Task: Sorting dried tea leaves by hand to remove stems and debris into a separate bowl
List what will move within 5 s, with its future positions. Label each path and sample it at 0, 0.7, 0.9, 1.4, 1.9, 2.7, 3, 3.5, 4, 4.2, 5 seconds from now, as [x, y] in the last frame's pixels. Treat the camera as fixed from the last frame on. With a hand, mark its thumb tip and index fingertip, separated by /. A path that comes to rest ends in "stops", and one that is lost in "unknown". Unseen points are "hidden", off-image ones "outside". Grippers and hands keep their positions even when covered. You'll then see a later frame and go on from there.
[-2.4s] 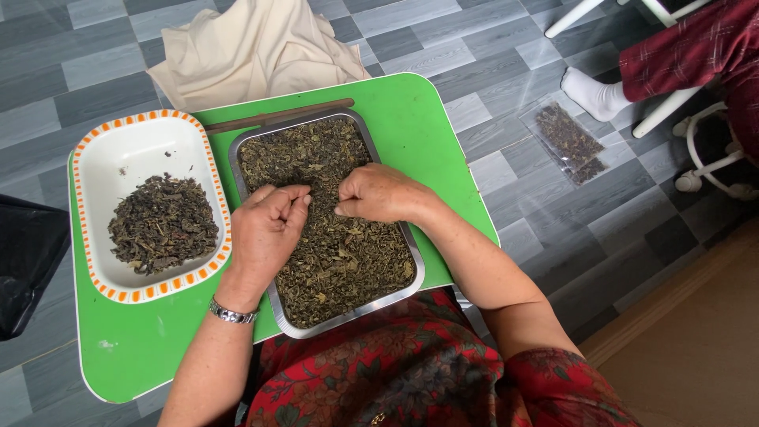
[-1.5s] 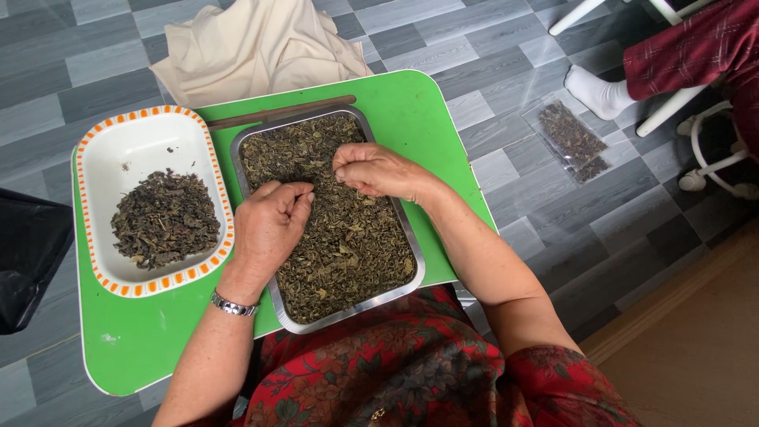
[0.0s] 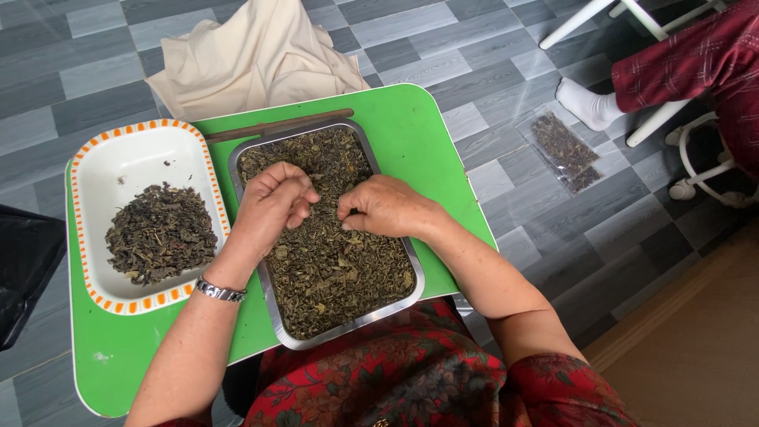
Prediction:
left hand: [305, 183]/[309, 183] [302, 184]/[322, 176] [299, 177]/[323, 174] [332, 231]/[338, 228] [305, 193]/[307, 193] [304, 190]/[309, 187] [302, 189]/[309, 188] [324, 213]/[331, 214] [331, 222]/[338, 223] [336, 234]/[338, 232] [327, 207]/[335, 206]
right hand: [342, 224]/[337, 223] [336, 193]/[338, 206] [338, 188]/[340, 200] [352, 177]/[341, 176] [330, 202]/[324, 205] [328, 219]/[315, 217] [333, 202]/[325, 205] [347, 176]/[337, 178] [353, 175]/[343, 171] [350, 178]/[340, 174] [356, 167]/[344, 168]

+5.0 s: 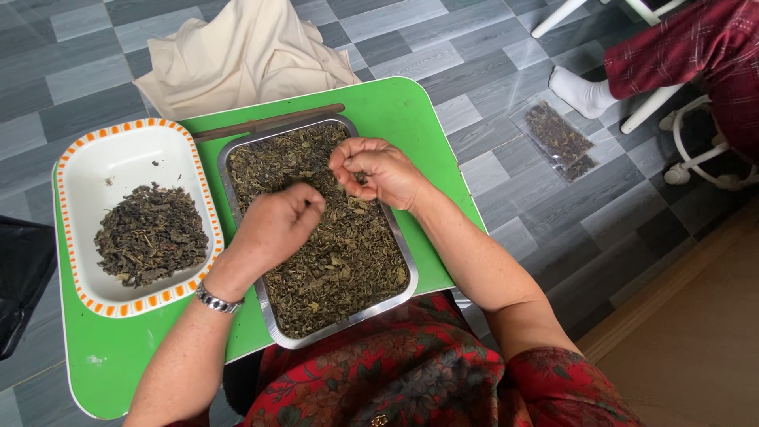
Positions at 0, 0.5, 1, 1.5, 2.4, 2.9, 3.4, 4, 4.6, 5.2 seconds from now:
left hand: [317, 204]/[325, 203] [262, 171]/[272, 168] [272, 180]/[287, 172] [294, 182]/[304, 176] [297, 189]/[303, 182] [316, 209]/[326, 203] [314, 202]/[319, 201] [270, 183]/[286, 173] [279, 177]/[293, 170] [295, 233]/[287, 219]
right hand: [345, 163]/[332, 164] [310, 192]/[297, 184] [323, 187]/[316, 191] [310, 227]/[293, 214] [330, 170]/[329, 178] [343, 169]/[333, 162] [340, 149]/[329, 164] [310, 216]/[298, 217] [308, 233]/[292, 227] [318, 191]/[324, 197]

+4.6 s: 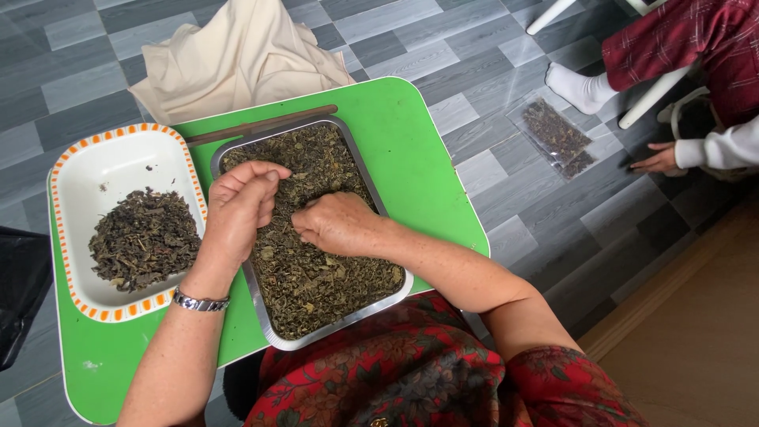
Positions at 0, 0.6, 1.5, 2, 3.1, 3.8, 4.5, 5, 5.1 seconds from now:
left hand: [274, 178]/[289, 171] [292, 234]/[283, 220] [286, 249]/[285, 238] [273, 238]/[278, 233] [285, 232]/[290, 236] [285, 233]/[289, 225] [278, 220]/[277, 226] [269, 238]/[275, 245] [267, 245]/[275, 244]
right hand: [305, 235]/[289, 229] [313, 192]/[320, 198] [310, 236]/[318, 239] [307, 216]/[304, 222] [292, 232]/[291, 231] [327, 183]/[316, 186] [307, 207]/[301, 209] [308, 234]/[296, 230] [311, 233]/[299, 232]

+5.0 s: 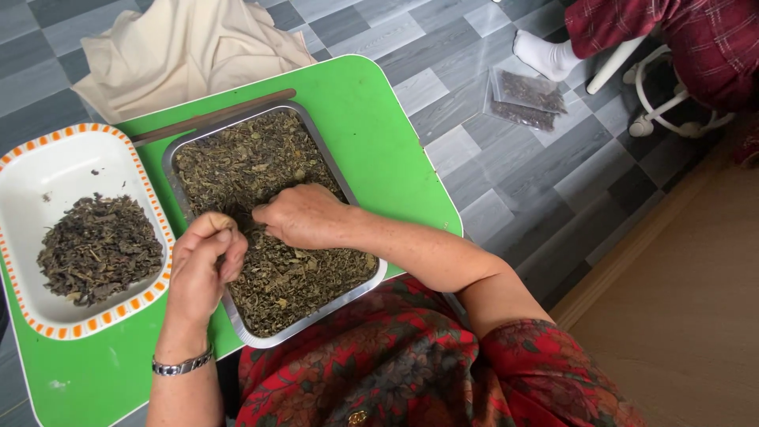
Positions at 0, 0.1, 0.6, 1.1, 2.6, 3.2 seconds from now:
left hand: [227, 235]/[234, 241] [225, 242]/[234, 240] [221, 241]/[236, 235] [180, 225]/[206, 229] [241, 240]/[247, 233] [236, 247]/[240, 235]
right hand: [270, 226]/[257, 224] [273, 225]/[261, 225] [256, 189]/[256, 203] [252, 229]/[250, 238] [272, 196]/[269, 202] [271, 197]/[270, 203]

